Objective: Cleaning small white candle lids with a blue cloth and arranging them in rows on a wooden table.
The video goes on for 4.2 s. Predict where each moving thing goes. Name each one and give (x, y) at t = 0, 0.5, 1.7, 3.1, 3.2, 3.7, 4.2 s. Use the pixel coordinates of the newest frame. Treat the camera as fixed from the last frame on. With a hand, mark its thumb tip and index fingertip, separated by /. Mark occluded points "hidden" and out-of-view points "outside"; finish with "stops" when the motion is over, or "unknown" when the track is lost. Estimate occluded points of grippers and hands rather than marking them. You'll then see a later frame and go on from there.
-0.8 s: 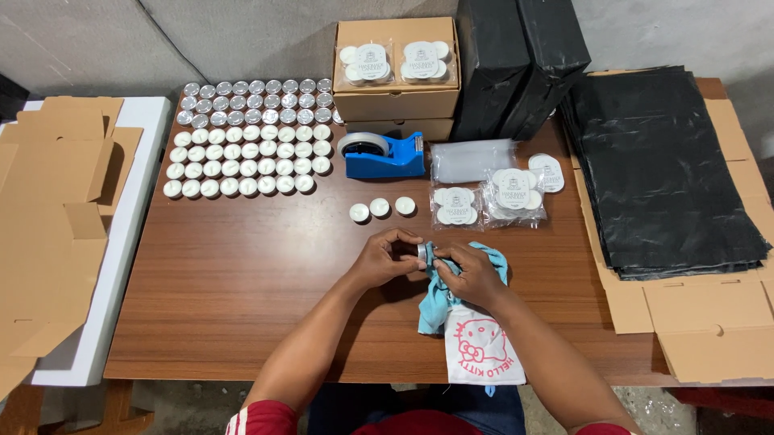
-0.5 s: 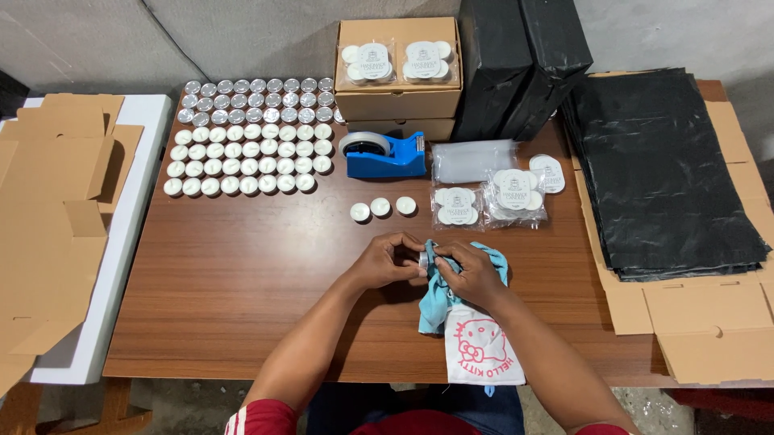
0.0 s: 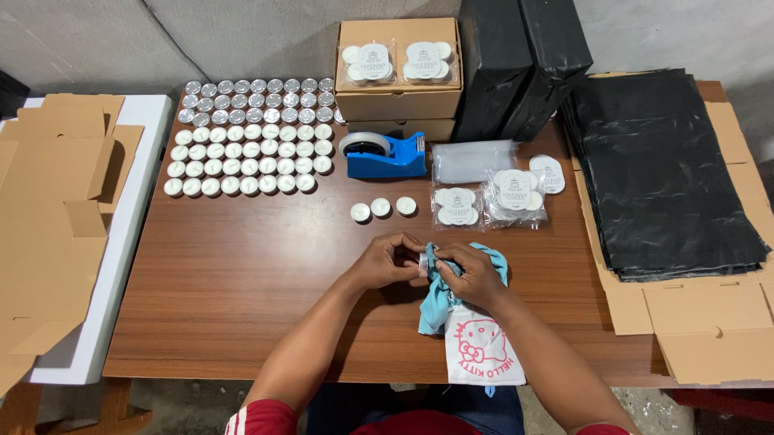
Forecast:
left hand: (424, 274)/(424, 251) (420, 267)/(421, 247) (424, 268)/(423, 246) (422, 261)/(425, 244) (423, 262)/(426, 247) (421, 255)/(426, 238) (422, 263)/(424, 240)

